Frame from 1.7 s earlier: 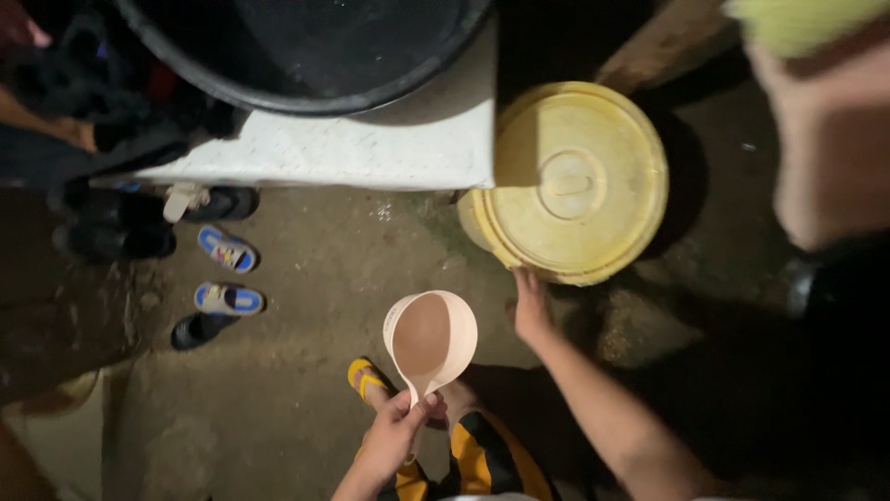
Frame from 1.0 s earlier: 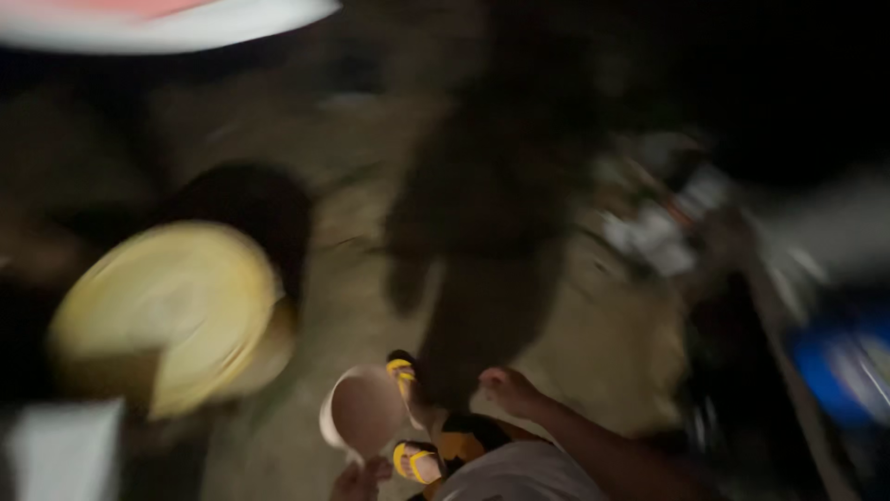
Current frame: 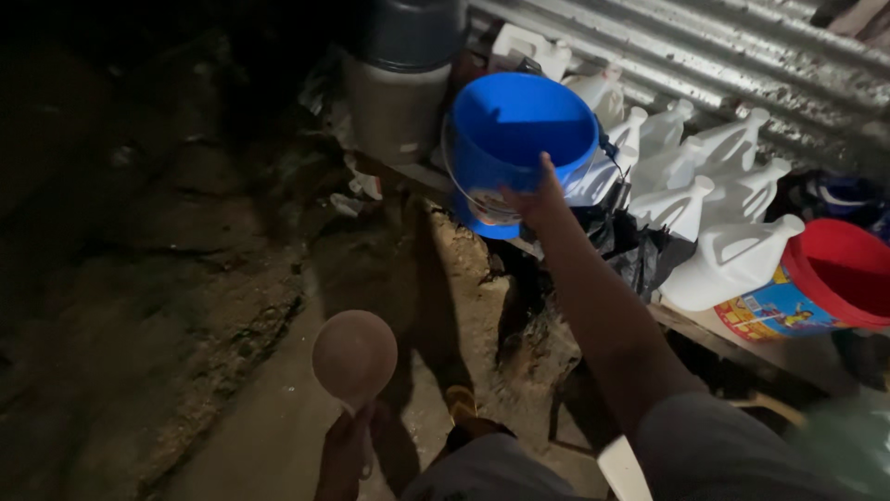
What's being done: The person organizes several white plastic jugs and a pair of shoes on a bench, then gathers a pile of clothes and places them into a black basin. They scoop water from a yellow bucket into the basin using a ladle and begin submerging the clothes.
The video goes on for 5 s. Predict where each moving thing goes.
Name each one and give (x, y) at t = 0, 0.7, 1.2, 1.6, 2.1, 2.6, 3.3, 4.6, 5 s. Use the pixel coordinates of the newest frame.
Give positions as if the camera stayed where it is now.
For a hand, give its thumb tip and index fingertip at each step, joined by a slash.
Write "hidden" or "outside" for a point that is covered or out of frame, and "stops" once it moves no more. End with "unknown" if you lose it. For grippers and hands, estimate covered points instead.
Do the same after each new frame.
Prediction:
pink plastic ladle: (355, 359) (353, 356) (312, 449) (289, 490) outside outside outside (513, 101) (405, 144)
blue plastic bucket: (519, 147) (486, 160) (395, 231) (403, 323) outside outside outside stops
left hand: (367, 402)/(377, 407) (364, 403)/(373, 408) (351, 481)/(368, 481) outside/(355, 490) outside outside outside (398, 328)/(408, 326) (362, 439)/(368, 423)
right hand: (543, 153)/(525, 163) (504, 222)/(507, 213) (434, 279)/(431, 266) (444, 356)/(440, 354) outside outside outside (549, 180)/(525, 176) (431, 202)/(423, 175)

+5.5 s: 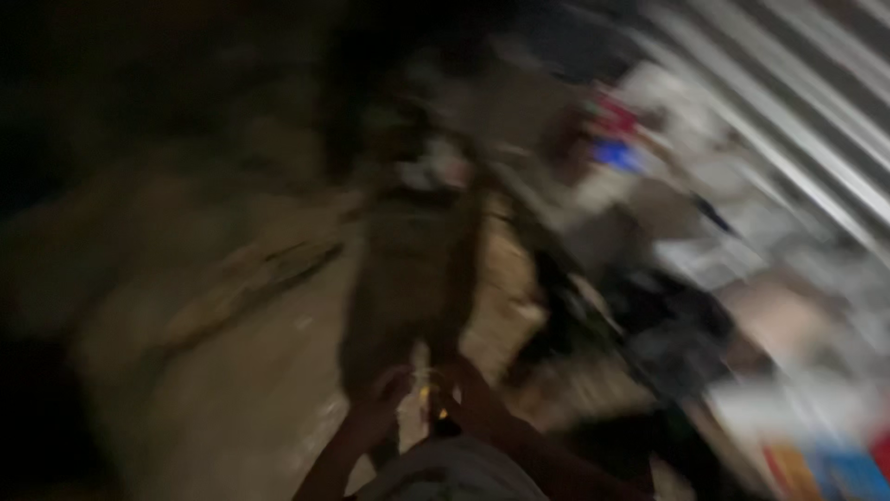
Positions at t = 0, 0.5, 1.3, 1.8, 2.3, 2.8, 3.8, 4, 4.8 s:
left hand: (404, 373)/(409, 369) (311, 408)/(319, 399) (105, 449)/(113, 438) outside outside outside outside outside outside
right hand: (444, 388)/(445, 364) (397, 318)/(392, 311) (163, 351)/(156, 359) outside outside outside outside outside outside

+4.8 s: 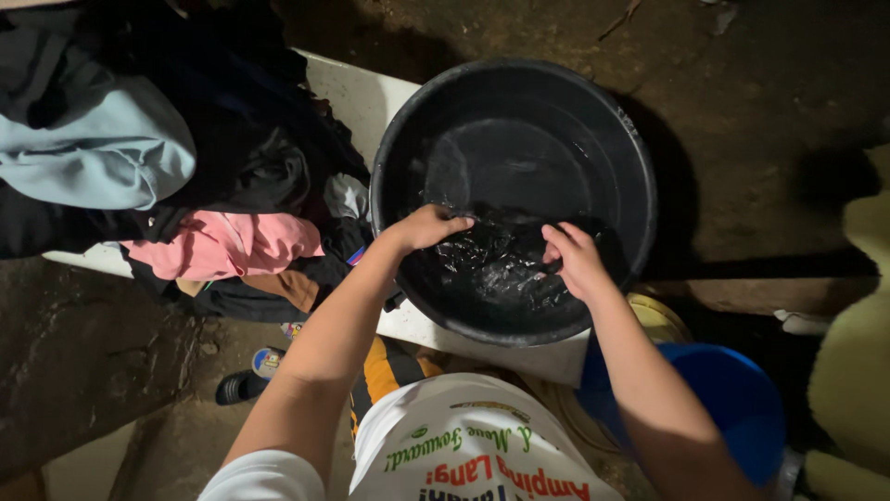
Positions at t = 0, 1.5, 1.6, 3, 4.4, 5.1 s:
small black garment: (501, 257) (473, 267) stops
bundle of red, gray and white clothes: outside outside outside outside outside (529, 173)
left hand: (468, 227)/(462, 220) (144, 173)/(112, 145) outside outside outside (509, 172)/(507, 144)
right hand: (547, 231)/(551, 242) (238, 153)/(217, 90) (99, 107)/outside outside outside (583, 168)/(585, 169)

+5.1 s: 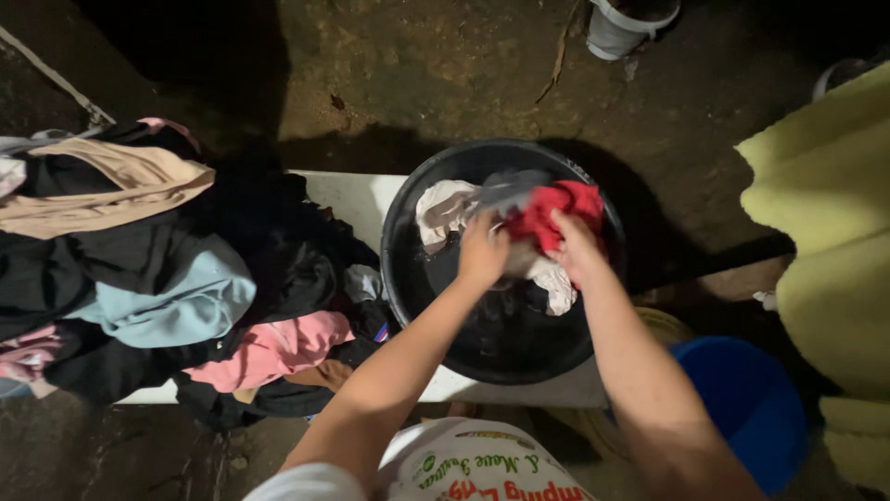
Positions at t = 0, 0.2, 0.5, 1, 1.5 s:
bundle of red, gray and white clothes: (517, 227) (513, 228) (508, 220) (470, 231) (470, 231)
left hand: (503, 230)/(495, 209) (472, 285)/(468, 269) (447, 327)/(442, 308) (224, 334)/(209, 318) outside
right hand: (558, 212)/(559, 211) (535, 258)/(568, 238) (504, 236)/(526, 217) (370, 251)/(374, 214) outside

